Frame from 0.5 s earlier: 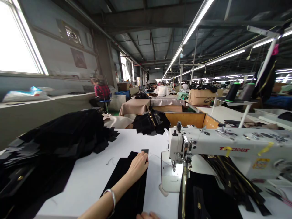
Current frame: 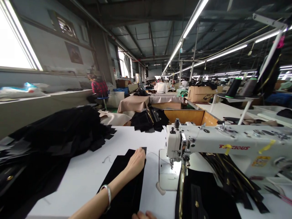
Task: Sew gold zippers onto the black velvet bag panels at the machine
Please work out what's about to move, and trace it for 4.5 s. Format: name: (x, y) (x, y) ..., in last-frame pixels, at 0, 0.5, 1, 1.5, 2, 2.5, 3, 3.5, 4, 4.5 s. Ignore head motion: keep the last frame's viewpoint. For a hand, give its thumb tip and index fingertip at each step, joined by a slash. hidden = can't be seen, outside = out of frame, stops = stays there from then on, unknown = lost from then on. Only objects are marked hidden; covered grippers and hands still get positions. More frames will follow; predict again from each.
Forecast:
black velvet panel with gold zipper and leather trim: (204, 196) (204, 196) (199, 185) (202, 185) stops
plain black velvet panel: (123, 184) (123, 180) (133, 176) (154, 179) (156, 175) stops
left hand: (141, 154)/(141, 156) (141, 189)/(146, 181) (144, 177)/(150, 168) (170, 183)/(176, 184) (167, 189)/(179, 174) (167, 183)/(178, 171) (165, 186)/(179, 173) (166, 185)/(180, 172) (165, 185)/(179, 173) (166, 184)/(177, 172)

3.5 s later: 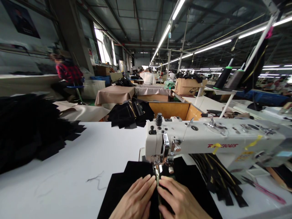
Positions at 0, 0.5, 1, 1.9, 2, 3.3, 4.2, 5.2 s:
black velvet panel with gold zipper and leather trim: (187, 190) (187, 190) (187, 189) (185, 189) (185, 189) (184, 191) (184, 195) (186, 202)
left hand: (143, 200)/(162, 182) (142, 200)/(160, 183) (144, 197)/(158, 180) (144, 191)/(158, 175) (144, 191)/(158, 175) (143, 188)/(161, 175) (144, 189)/(158, 176) unknown
right hand: (161, 206)/(155, 191) (162, 204)/(155, 191) (162, 201)/(154, 187) (162, 193)/(153, 183) (161, 193)/(153, 183) (181, 188)/(172, 177) (241, 191)/(244, 174) outside

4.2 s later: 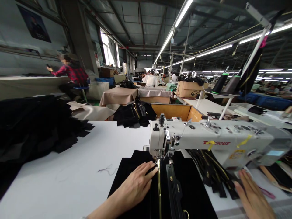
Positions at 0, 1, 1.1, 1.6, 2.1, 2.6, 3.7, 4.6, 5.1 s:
black velvet panel with gold zipper and leather trim: (182, 186) (184, 192) (184, 192) (184, 190) (183, 188) (183, 182) (181, 179) (179, 170) (179, 170)
plain black velvet panel: (135, 184) hidden hidden (130, 190) (131, 188) (132, 181) (134, 175) (135, 165) (134, 163)
right hand: (235, 186)/(239, 172) outside outside outside (168, 198)/(158, 191) (160, 189)/(155, 181) (167, 194)/(157, 174) (164, 177)/(157, 166) (165, 177)/(160, 177)

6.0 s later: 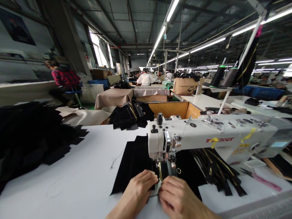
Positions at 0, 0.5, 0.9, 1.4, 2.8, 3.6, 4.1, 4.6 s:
black velvet panel with gold zipper and leather trim: (182, 170) (182, 169) (183, 167) (181, 162) stops
plain black velvet panel: (134, 167) (134, 164) (134, 164) (135, 161) (134, 159) stops
left hand: (147, 186)/(160, 184) (152, 188)/(162, 186) (149, 186)/(162, 184) (147, 178)/(159, 174) (150, 180)/(161, 178) (151, 180)/(160, 180) (150, 177)/(159, 175) (153, 177)/(159, 177)
right hand: (162, 195)/(162, 202) (167, 182)/(160, 182) (166, 179)/(158, 179) (168, 172)/(161, 171) (170, 172)/(163, 174) (171, 174)/(161, 174) (171, 173)/(160, 171) (173, 171)/(163, 172)

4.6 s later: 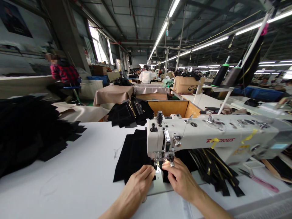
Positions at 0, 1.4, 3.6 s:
black velvet panel with gold zipper and leather trim: (180, 159) (178, 157) (87, 194)
plain black velvet panel: (133, 157) (134, 155) (138, 214)
left hand: (151, 176)/(158, 176) (151, 174)/(160, 169) (120, 211)/(125, 194)
right hand: (172, 171)/(162, 172) (169, 171)/(159, 169) (145, 183)/(143, 190)

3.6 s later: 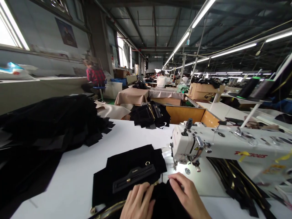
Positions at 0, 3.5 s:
black velvet panel with gold zipper and leather trim: (130, 175) (146, 124)
left hand: (149, 197)/(152, 184) outside/(32, 213)

